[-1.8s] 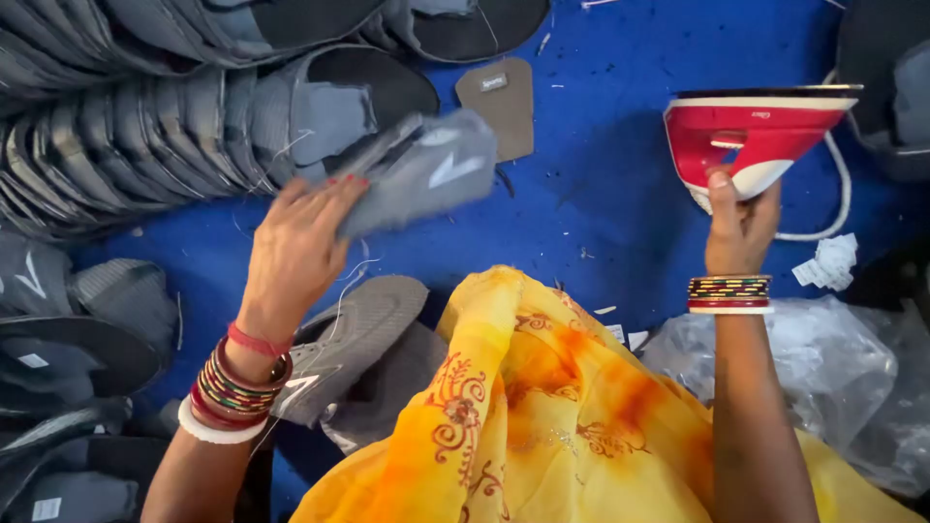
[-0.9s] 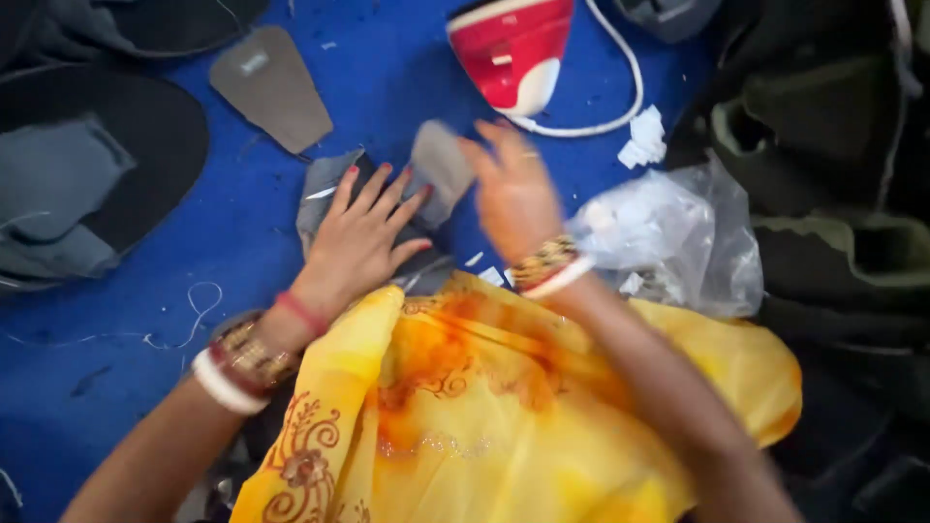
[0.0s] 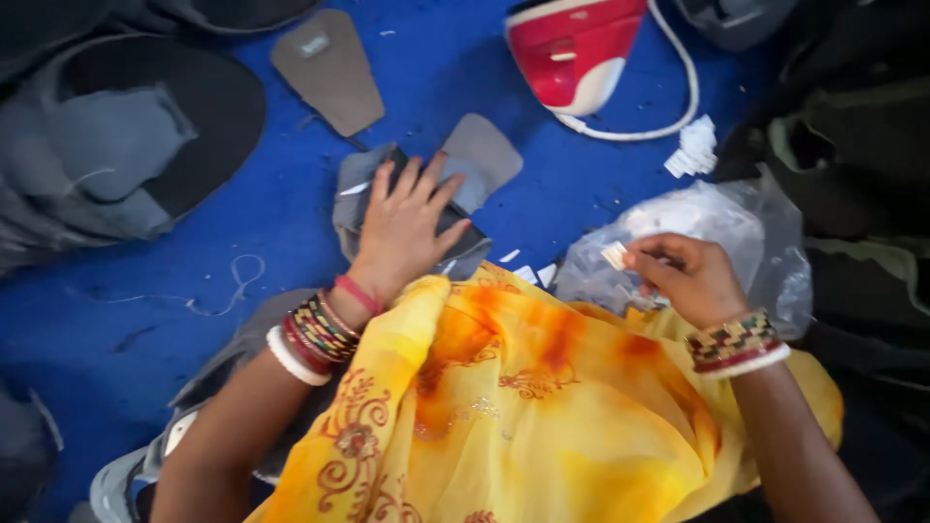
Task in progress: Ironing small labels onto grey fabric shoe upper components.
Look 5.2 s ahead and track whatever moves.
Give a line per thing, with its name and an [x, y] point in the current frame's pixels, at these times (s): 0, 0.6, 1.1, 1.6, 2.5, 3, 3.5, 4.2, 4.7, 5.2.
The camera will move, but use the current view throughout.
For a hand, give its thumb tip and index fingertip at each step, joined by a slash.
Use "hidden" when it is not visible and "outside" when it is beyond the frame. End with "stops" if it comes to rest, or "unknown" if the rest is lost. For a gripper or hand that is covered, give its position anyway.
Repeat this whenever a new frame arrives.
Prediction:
red and white electric iron: [577, 51] [577, 51] [577, 51] [550, 72] [476, 144] [476, 158] [547, 6] [564, 74] [577, 71] [577, 71]
grey fabric shoe upper: [411, 208] [388, 210] [388, 211] [384, 211] [386, 223] [375, 231] hidden hidden hidden hidden
grey fabric shoe upper: [240, 356] [240, 356] [240, 356] [240, 356] [240, 356] [240, 356] [240, 356] [244, 226] [384, 173] [386, 227]
small white label: [615, 256] [472, 153] [463, 149] [460, 153] hidden hidden hidden hidden hidden hidden
left hand: [465, 222]/[458, 174] [454, 232]/[459, 156] [455, 232]/[457, 153] [452, 234]/[453, 156] [446, 259]/[430, 205] [440, 255]/[357, 161] outside [149, 255]/[180, 245] [383, 307]/[348, 198] [431, 266]/[453, 228]
right hand: [635, 261]/[628, 254] [478, 147]/[484, 147] [656, 177]/[675, 170] [527, 45]/[546, 58] [425, 144]/[478, 135] [425, 154]/[481, 139] [554, 23]/[560, 8] [551, 128]/[590, 94] [347, 252]/[357, 181] [514, 170]/[507, 129]

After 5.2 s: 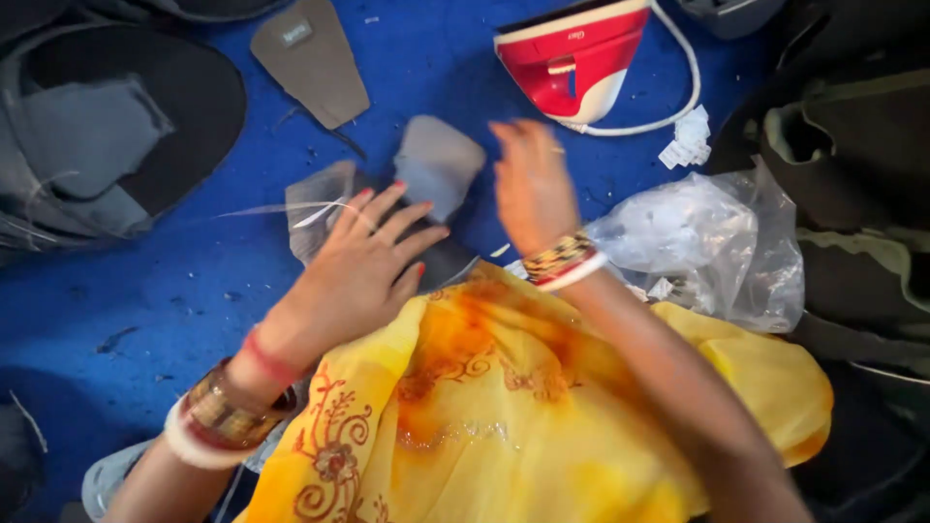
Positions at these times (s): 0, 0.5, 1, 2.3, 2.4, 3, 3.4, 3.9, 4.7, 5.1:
red and white electric iron: [573, 62] [573, 62] [573, 62] [454, 120] [435, 143] [416, 202] [380, 101] [425, 82] [185, 239] [185, 239]
grey fabric shoe upper: [371, 225] [372, 226] [353, 231] [372, 234] [369, 233] [353, 250] [350, 245] hidden hidden hidden
grey fabric shoe upper: [234, 395] [234, 395] [234, 395] [234, 395] [234, 395] [234, 395] [234, 395] [234, 395] [234, 395] [236, 433]
grey fabric shoe upper: [119, 482] [119, 482] [119, 482] [119, 482] [119, 482] [119, 482] [119, 482] [119, 482] outside [110, 437]
small white label: hidden hidden [437, 155] [444, 164] [442, 165] [430, 166] [422, 168] hidden hidden hidden
left hand: [416, 266]/[439, 227] [413, 249]/[429, 191] [418, 242]/[422, 165] [413, 263]/[418, 223] [411, 265]/[416, 224] [392, 258]/[381, 205] [386, 243]/[317, 166] outside outside [51, 464]/[53, 439]
right hand: [502, 165]/[494, 123] [521, 248]/[523, 245] [441, 156]/[446, 153] [423, 118]/[472, 102] [412, 123]/[461, 111] [393, 183]/[438, 165] [386, 71]/[452, 54] [593, 58]/[562, 51] [529, 150]/[539, 135] [251, 379]/[279, 342]

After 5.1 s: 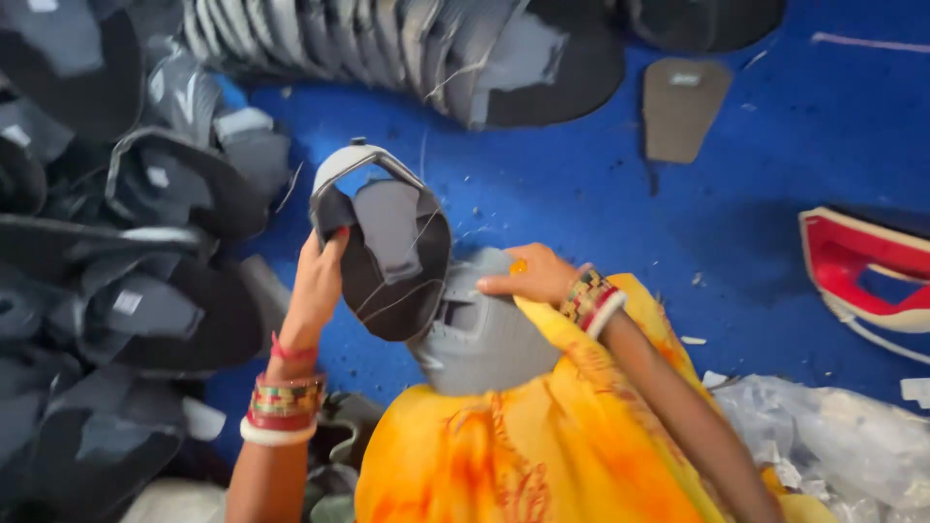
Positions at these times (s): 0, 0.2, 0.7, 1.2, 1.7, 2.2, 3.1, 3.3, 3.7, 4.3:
grey fabric shoe upper: [482, 327] [604, 240] [762, 210] [662, 248] [661, 259] [691, 262] [676, 265] [723, 295] [703, 274] [698, 275]
grey fabric shoe upper: [381, 244] [427, 124] [556, 135] stops
grey fabric shoe upper: [254, 148] [254, 148] [254, 148] [322, 162] [360, 132] hidden hidden hidden hidden hidden
left hand: [341, 228]/[346, 212] [385, 152]/[391, 138] [319, 123]/[243, 115] [345, 212]/[342, 166] [398, 237]/[415, 187] [206, 4]/outside [834, 239]/[897, 130] [731, 324]/[787, 257] [710, 318]/[738, 286] [709, 315]/[731, 285]
right hand: [489, 293]/[509, 283] [636, 256]/[632, 236] [745, 257]/[765, 246] [678, 281]/[690, 268] [677, 287]/[691, 275] [691, 297]/[707, 280] [712, 245]/[703, 217] [708, 265]/[721, 258] [753, 404]/[764, 402] [764, 409]/[766, 406]

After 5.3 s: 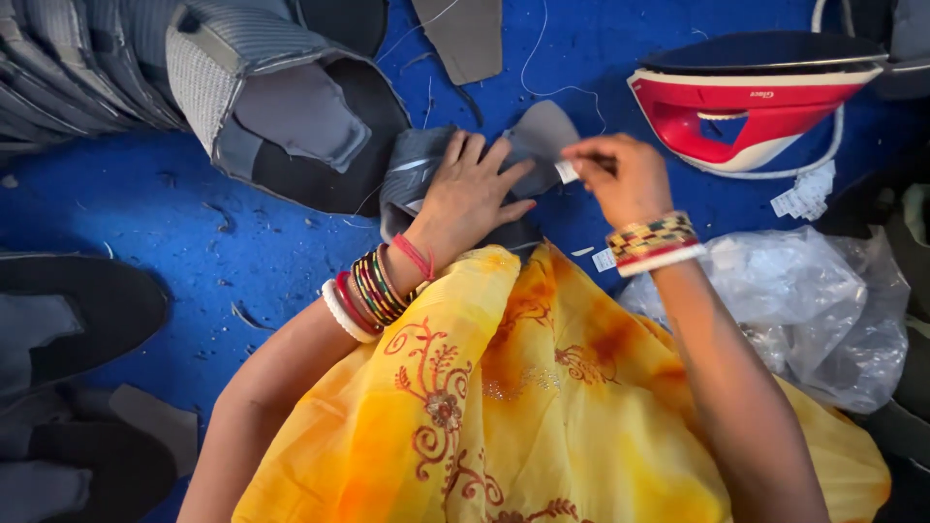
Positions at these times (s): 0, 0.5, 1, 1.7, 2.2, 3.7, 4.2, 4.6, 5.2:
red and white electric iron: [748, 105] [748, 105] [739, 114] [601, 137] [566, 161] [703, 26] [709, 49] stops
grey fabric shoe upper: [458, 186] [454, 189] [452, 191] [448, 201] [450, 216] hidden hidden hidden hidden
grey fabric shoe upper: [288, 113] [288, 113] [288, 113] [288, 113] [288, 113] [288, 113] [277, 129] [391, 238] [543, 189]
small white label: [567, 171] [547, 140] [543, 145] [540, 147] hidden hidden hidden hidden hidden
left hand: [531, 206]/[531, 164] [530, 206]/[538, 143] [528, 209]/[537, 148] [526, 228]/[515, 173] [500, 269]/[466, 150] unknown
right hand: [573, 165]/[566, 154] [552, 132]/[557, 124] [670, 154]/[759, 127] [551, 128]/[604, 127] [525, 151]/[575, 140] [758, 67]/[739, 12] [621, 152]/[628, 153] [389, 244]/[396, 158] [747, 243]/[749, 233]

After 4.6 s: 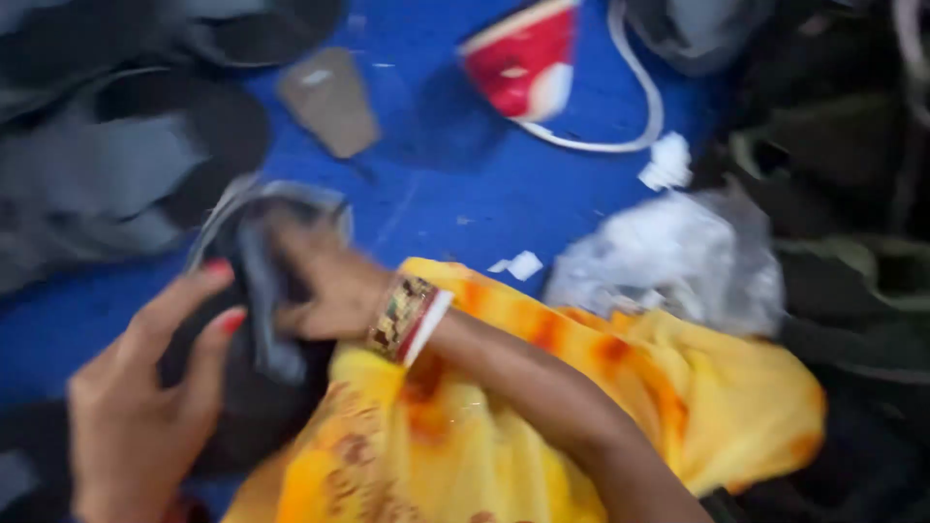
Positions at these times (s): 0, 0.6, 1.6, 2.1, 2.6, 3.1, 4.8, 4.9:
red and white electric iron: [523, 61] [523, 61] [523, 61] [523, 61] [506, 58] [480, 146] [534, 51] [531, 50]
grey fabric shoe upper: [269, 298] [421, 213] [396, 215] [381, 226] [382, 227] [377, 231] outside hidden
small white label: hidden hidden [521, 213] [437, 157] [435, 157] hidden hidden hidden
left hand: [227, 304]/[192, 264] [472, 228]/[469, 190] [434, 227]/[437, 190] [425, 234]/[422, 162] [429, 236]/[424, 160] [431, 253]/[415, 177] outside outside
right hand: [278, 305]/[260, 223] [596, 208]/[596, 200] [544, 207]/[538, 207] [449, 150]/[452, 152] [495, 95]/[508, 79] [436, 142]/[486, 127] [519, 90]/[534, 56] [515, 90]/[529, 61]

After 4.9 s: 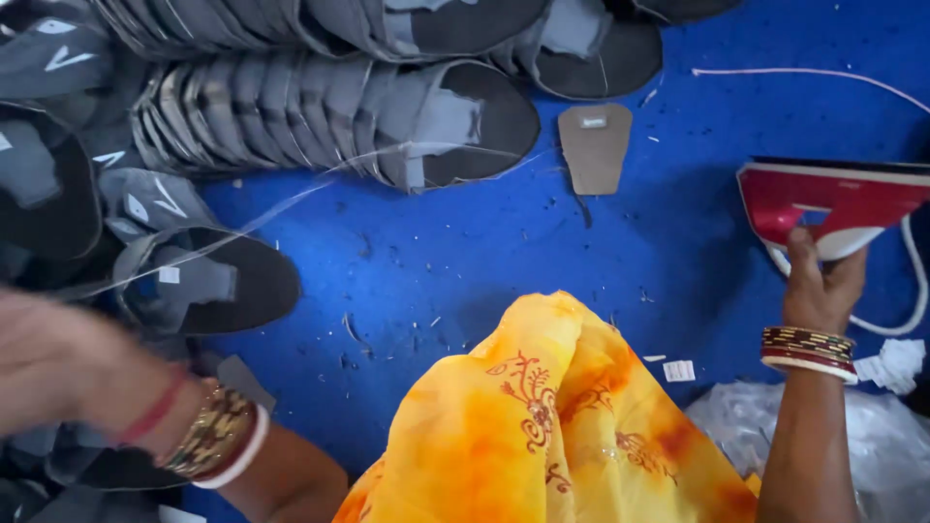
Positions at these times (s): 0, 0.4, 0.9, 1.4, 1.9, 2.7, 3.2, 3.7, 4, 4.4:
grey fabric shoe upper: [453, 123] [453, 123] [454, 139] [543, 136] [539, 301] [617, 280] [610, 277] [590, 273] [575, 275] [578, 273]
small white label: hidden hidden hidden hidden hidden hidden [817, 494] [730, 360] [662, 248] [661, 244]
left hand: [72, 307]/[42, 300] [472, 210]/[437, 193] [468, 108]/[472, 80] [483, 139]/[483, 115] [673, 272]/[698, 184] [630, 310]/[671, 286] [627, 308]/[665, 284] [617, 311]/[653, 271] [612, 310]/[637, 267] [618, 307]/[651, 246]
right hand: [797, 236]/[828, 217] [798, 240]/[824, 219] [799, 251]/[838, 231] [680, 274]/[696, 270] [564, 305]/[570, 251] [825, 508]/[838, 509] [833, 503]/[836, 499] [748, 365]/[738, 353] [671, 254]/[668, 245] [664, 252]/[662, 253]

